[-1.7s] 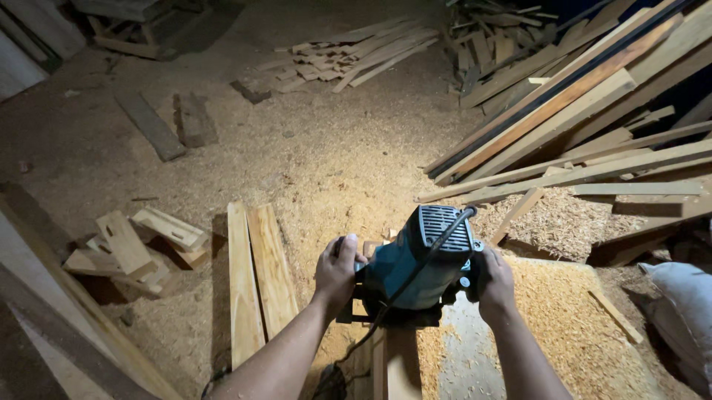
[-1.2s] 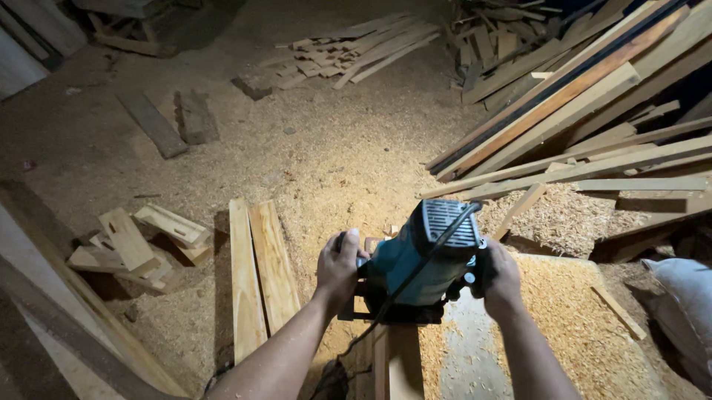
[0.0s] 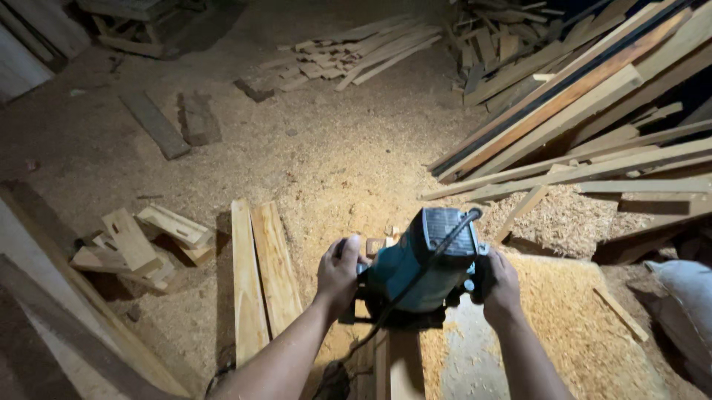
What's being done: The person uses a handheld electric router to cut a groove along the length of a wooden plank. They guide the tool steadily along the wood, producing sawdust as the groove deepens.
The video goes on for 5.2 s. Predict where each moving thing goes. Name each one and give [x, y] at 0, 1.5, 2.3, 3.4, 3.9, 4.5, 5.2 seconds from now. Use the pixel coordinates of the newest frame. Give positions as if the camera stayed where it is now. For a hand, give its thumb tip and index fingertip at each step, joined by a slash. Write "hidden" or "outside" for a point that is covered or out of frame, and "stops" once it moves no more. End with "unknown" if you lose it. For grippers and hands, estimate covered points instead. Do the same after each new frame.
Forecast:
left hand: [355, 239]/[363, 254] [352, 239]/[360, 254] [353, 239]/[359, 256] [355, 243]/[360, 257] [352, 243]/[358, 257] [352, 246]/[357, 264] [352, 249]/[358, 268]

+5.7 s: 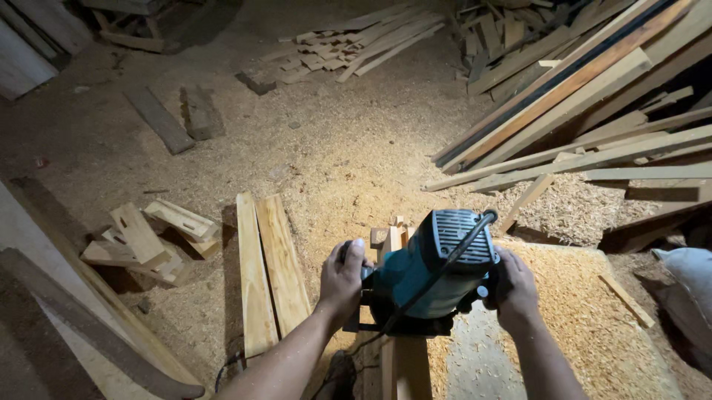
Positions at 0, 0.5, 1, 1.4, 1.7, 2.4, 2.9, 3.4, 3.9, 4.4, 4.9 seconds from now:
left hand: [360, 242]/[365, 258] [359, 243]/[366, 258] [361, 243]/[367, 259] [360, 245]/[366, 262] [358, 244]/[365, 256] [360, 246]/[365, 262] [358, 250]/[365, 267] [359, 249]/[364, 268] [358, 249]/[367, 265] [363, 247]/[352, 230] [308, 246]/[300, 249]

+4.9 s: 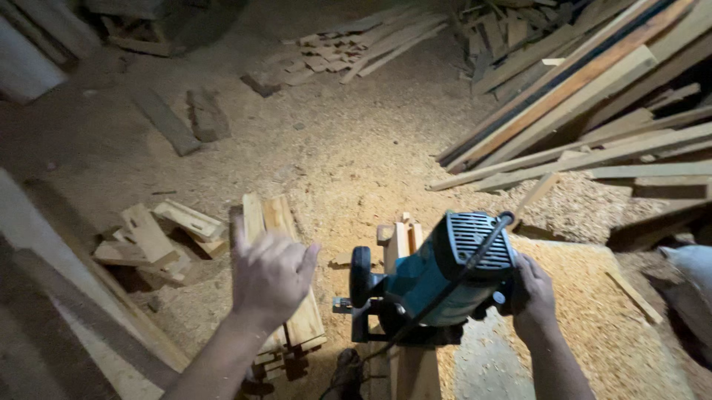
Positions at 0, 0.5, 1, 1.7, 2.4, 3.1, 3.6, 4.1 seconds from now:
left hand: [314, 249]/[307, 253] [320, 260]/[294, 227] [362, 240]/[377, 261] [362, 248]/[374, 273] [360, 252]/[371, 270] [359, 256]/[373, 253] stops
right hand: [520, 256]/[503, 255] [522, 253]/[504, 255] [519, 253]/[506, 252] [513, 255]/[500, 258] [513, 261]/[503, 263] [507, 262]/[498, 268] [514, 263]/[504, 269] [512, 265]/[504, 265]

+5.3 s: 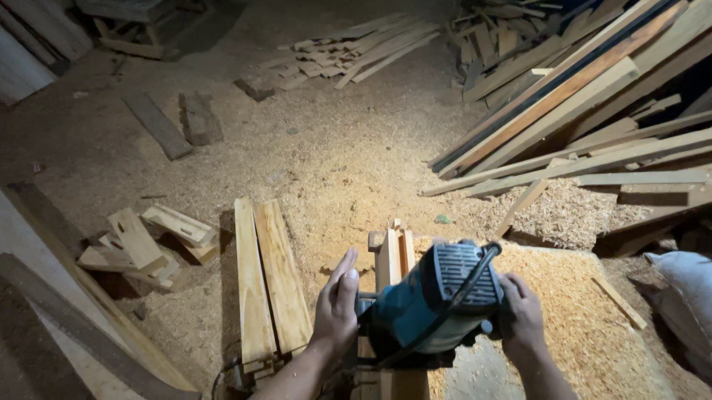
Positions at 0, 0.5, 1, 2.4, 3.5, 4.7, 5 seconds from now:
left hand: [350, 275]/[350, 253] [351, 275]/[351, 253] [348, 276]/[350, 255] [347, 280]/[349, 258] [348, 281]/[352, 262] [346, 284]/[350, 266] [346, 288]/[352, 267]

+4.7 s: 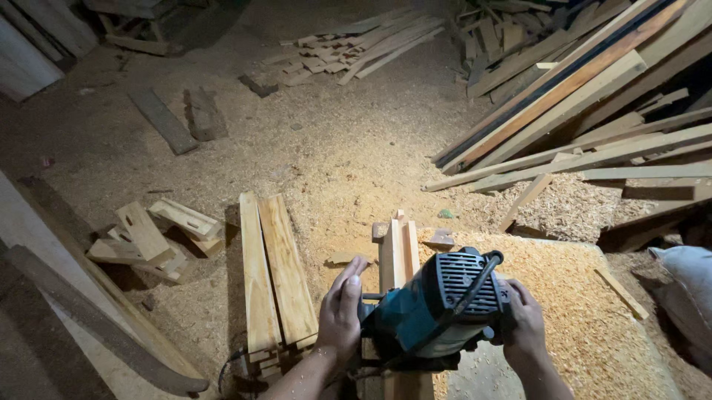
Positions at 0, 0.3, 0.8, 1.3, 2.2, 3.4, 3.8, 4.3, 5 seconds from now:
right hand: [504, 280]/[490, 283] [509, 283]/[500, 284] [505, 281]/[493, 286] [503, 280]/[490, 283] [506, 282]/[495, 282] [511, 284]/[497, 287] [515, 287]/[501, 286] [517, 292]/[505, 285] [510, 288]/[498, 289]

